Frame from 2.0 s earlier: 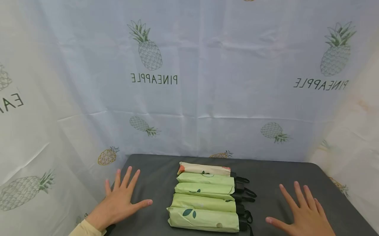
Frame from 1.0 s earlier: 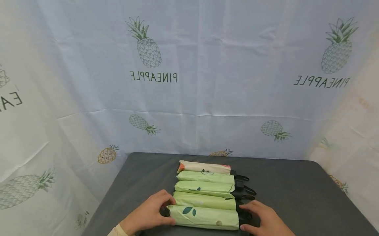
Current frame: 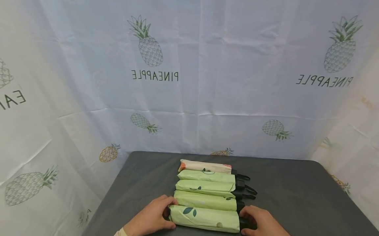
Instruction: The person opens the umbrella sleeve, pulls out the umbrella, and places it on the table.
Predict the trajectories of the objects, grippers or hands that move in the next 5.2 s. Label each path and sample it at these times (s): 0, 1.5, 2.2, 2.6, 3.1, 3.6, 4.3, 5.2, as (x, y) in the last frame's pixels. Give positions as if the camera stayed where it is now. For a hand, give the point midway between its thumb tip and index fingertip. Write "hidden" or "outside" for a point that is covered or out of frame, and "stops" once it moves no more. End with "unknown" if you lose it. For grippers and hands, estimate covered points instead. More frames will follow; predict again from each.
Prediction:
green umbrella sleeve with large leaves: (205, 219) (203, 177) (206, 174) stops
black umbrella with yellow tip: (243, 224) (242, 182) (242, 177) (242, 177) (245, 177) (246, 177) (249, 176) (252, 175)
left hand: (177, 221) (177, 178) (183, 172) (183, 172) (183, 172) (184, 173) (185, 173) (182, 167)
right hand: (242, 228) (238, 183) (239, 175) (239, 175) (242, 174) (244, 173) (250, 171) (259, 169)

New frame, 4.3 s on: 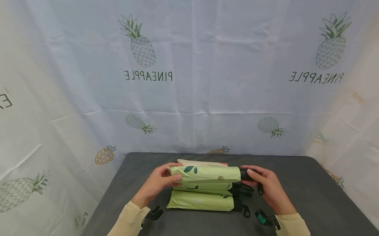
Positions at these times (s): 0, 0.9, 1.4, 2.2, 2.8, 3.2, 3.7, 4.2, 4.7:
green umbrella sleeve with large leaves: (205, 174) (203, 173) (200, 171) (198, 171) (196, 170) (194, 170) (189, 171) (197, 203) (203, 222)
black umbrella with yellow tip: (245, 174) (248, 173) (250, 172) (253, 172) (254, 171) (253, 171) (261, 173) (273, 170) (273, 170)
left hand: (181, 173) (178, 168) (175, 167) (172, 167) (170, 166) (168, 165) (164, 168) (171, 192) (180, 211)
right hand: (246, 169) (254, 167) (262, 167) (268, 167) (273, 167) (279, 168) (297, 170) (306, 170) (297, 170)

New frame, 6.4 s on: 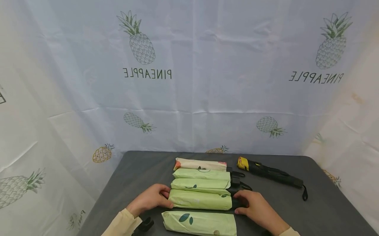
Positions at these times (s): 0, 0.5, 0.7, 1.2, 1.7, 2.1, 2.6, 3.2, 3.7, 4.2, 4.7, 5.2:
green umbrella sleeve with small leaves: (200, 200) (199, 197) (197, 189) (197, 172) (201, 172) (202, 173) (200, 172) (200, 171) (200, 171) (197, 170) stops
black umbrella with red tip: (236, 203) (236, 199) (235, 191) (236, 173) (239, 174) (240, 174) (239, 175) (240, 174) (240, 172) (241, 171) (242, 170) (243, 170)
left hand: (171, 202) (169, 198) (167, 190) (168, 172) (176, 169) (175, 169) (173, 167) (172, 167) (172, 167) (169, 166) stops
right hand: (234, 209) (234, 205) (233, 195) (234, 171) (236, 171) (236, 172) (238, 171) (239, 169) (242, 168) (246, 166) (251, 164) (256, 164)

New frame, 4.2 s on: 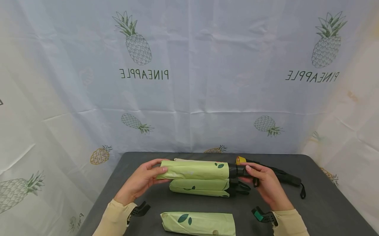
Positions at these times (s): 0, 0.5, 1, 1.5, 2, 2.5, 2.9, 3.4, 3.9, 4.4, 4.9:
green umbrella sleeve with small leaves: (195, 170) (193, 170) (193, 169) (193, 169) (192, 169) (190, 168) (186, 166) (180, 164) (183, 174) (190, 202) (197, 206)
black umbrella with red tip: (239, 170) (240, 170) (242, 169) (242, 170) (243, 169) (244, 169) (244, 168) (246, 167) (269, 174) (283, 183) (282, 186)
left hand: (167, 166) (166, 166) (165, 167) (165, 168) (163, 169) (160, 167) (157, 165) (151, 163) (153, 172) (164, 195) (171, 202)
right hand: (244, 166) (249, 164) (254, 163) (255, 164) (258, 163) (263, 163) (266, 163) (276, 164) (306, 176) (322, 185) (312, 188)

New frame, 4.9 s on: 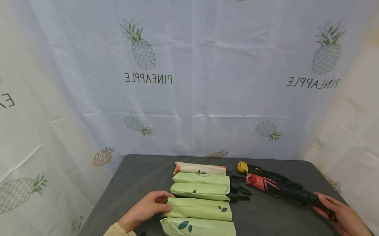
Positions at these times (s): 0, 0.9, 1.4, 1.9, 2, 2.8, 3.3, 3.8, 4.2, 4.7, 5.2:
pale green leaf-print umbrella sleeve: (200, 190) (200, 190) (200, 190) (200, 190) (200, 190) (196, 176) (199, 174) (199, 175) stops
black umbrella with yellow and red tip: (233, 197) (233, 197) (233, 197) (234, 196) (233, 195) (232, 180) (234, 178) (235, 178) stops
left hand: (172, 205) (165, 191) (173, 190) (173, 194) (174, 195) (169, 177) (175, 172) stops

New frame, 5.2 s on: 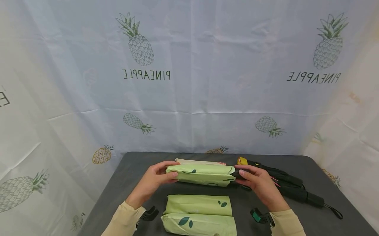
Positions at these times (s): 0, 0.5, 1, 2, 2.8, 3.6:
pale green leaf-print umbrella sleeve: (201, 173) (201, 173) (199, 173) (197, 172) (195, 169) (193, 168)
black umbrella with yellow and red tip: (238, 174) (239, 173) (240, 172) (242, 172) (244, 170) (246, 168)
left hand: (176, 171) (176, 170) (174, 168) (171, 166) (169, 164) (167, 164)
right hand: (239, 170) (241, 169) (243, 168) (250, 167) (258, 165) (265, 165)

